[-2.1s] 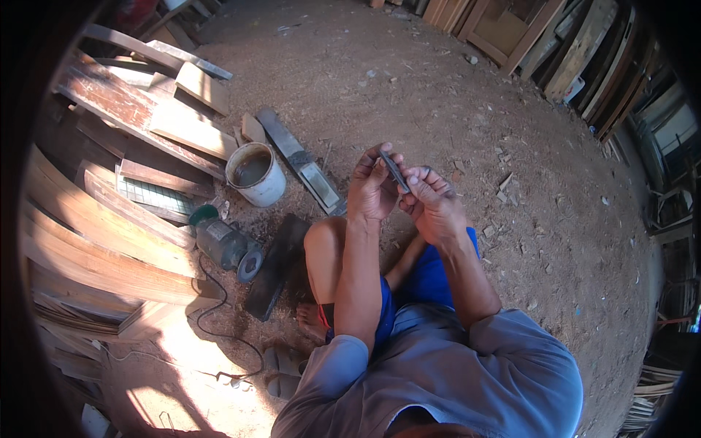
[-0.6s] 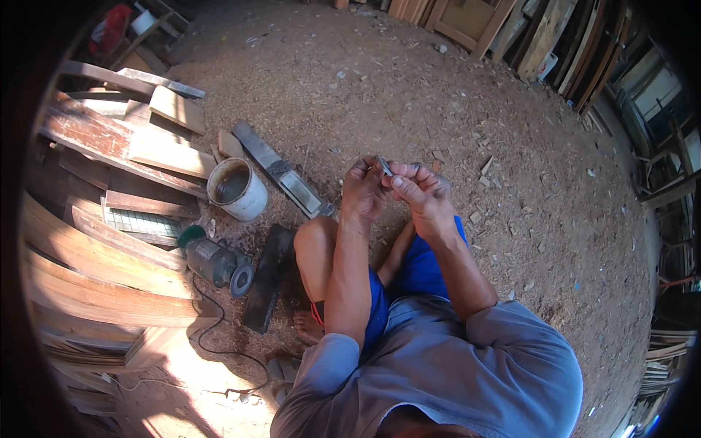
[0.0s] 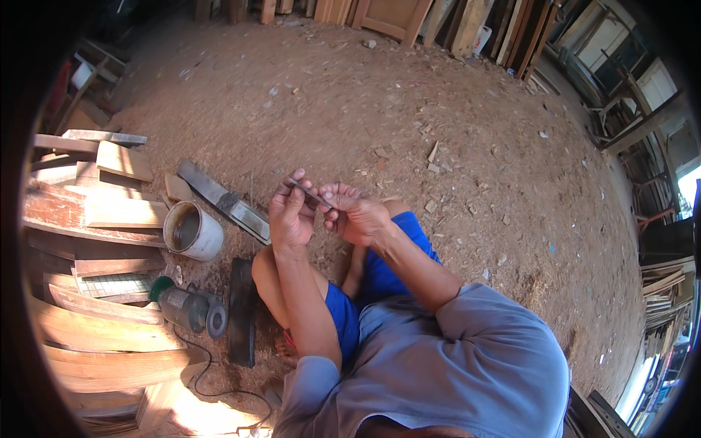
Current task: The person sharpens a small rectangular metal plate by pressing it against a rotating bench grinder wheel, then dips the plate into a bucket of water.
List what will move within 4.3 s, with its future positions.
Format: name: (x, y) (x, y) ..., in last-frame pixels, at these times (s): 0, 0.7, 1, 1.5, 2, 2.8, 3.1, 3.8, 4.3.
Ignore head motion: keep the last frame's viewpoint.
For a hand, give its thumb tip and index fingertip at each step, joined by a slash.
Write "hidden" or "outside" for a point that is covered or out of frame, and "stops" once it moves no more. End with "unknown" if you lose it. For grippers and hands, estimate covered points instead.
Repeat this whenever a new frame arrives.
small rectangular metal plate: (310, 194) (182, 240) (199, 227) (190, 227) (180, 227) (248, 321) (243, 320) (238, 319) (236, 319)
left hand: (296, 189)/(298, 177) (179, 222)/(179, 221) (204, 231)/(203, 229) (205, 232)/(205, 228) (183, 227)/(178, 223) (249, 332)/(247, 332) (243, 332)/(243, 333) (237, 331)/(239, 331) (236, 331)/(238, 332)
right hand: (329, 192)/(325, 192) (320, 250)/(320, 254) (322, 255)/(322, 259) (322, 256)/(323, 262) (317, 257)/(318, 260) (250, 314)/(251, 313) (245, 313)/(245, 310) (240, 310)/(241, 309) (238, 311)/(239, 309)

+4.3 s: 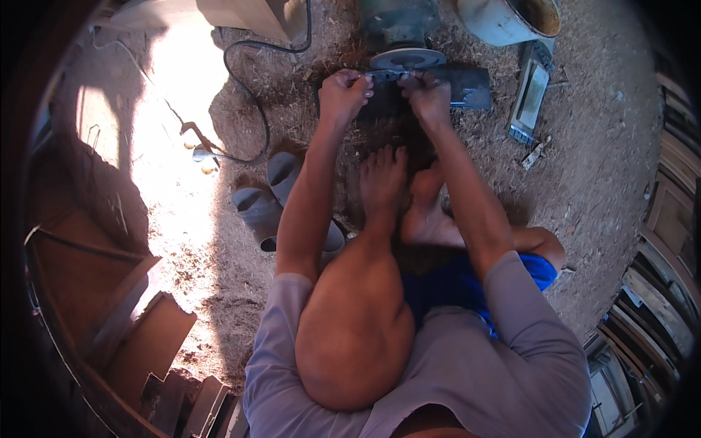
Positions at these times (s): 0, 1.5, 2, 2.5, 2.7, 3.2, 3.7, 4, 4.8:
left hand: (368, 78)/(365, 79) (381, 73)/(378, 75) (381, 73)/(378, 73) (375, 72)/(374, 73) (374, 73)/(372, 73) (381, 73)/(379, 74) (379, 72)/(377, 73) (375, 72)/(372, 73) (372, 73)/(369, 73)

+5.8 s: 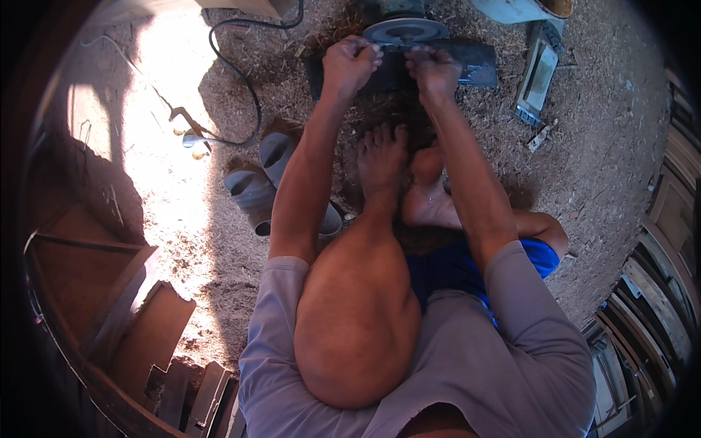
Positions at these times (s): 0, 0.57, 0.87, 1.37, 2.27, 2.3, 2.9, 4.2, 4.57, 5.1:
small rectangular metal plate: (393, 46) (397, 45) (396, 46) (390, 46) (383, 45) (383, 45) (415, 92) (532, 147) (529, 146) (524, 142)
left hand: (376, 46)/(372, 46) (379, 47)/(377, 47) (377, 46)/(375, 47) (371, 47)/(370, 48) (363, 47)/(362, 47) (363, 47)/(362, 47) (389, 79)/(386, 68) (521, 134)/(520, 130) (515, 133)/(518, 126) (509, 126)/(509, 121)
right hand: (414, 48)/(416, 50) (417, 48)/(416, 50) (414, 48)/(414, 51) (411, 48)/(412, 51) (402, 48)/(405, 51) (402, 48)/(405, 52) (434, 115)/(434, 101) (538, 182)/(541, 167) (537, 178)/(541, 168) (532, 171)/(535, 161)

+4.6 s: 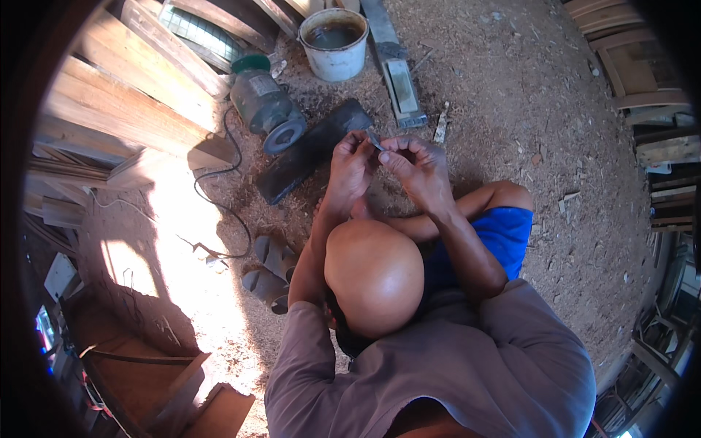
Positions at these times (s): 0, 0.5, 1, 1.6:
small rectangular metal plate: (375, 142) (370, 143) (334, 152) (302, 154)
left hand: (371, 142)/(369, 137) (363, 142)/(361, 139) (323, 163)/(321, 164) (293, 166)/(291, 167)
right hand: (384, 156)/(385, 148) (378, 155)/(378, 147) (350, 144)/(350, 141) (313, 147)/(318, 144)

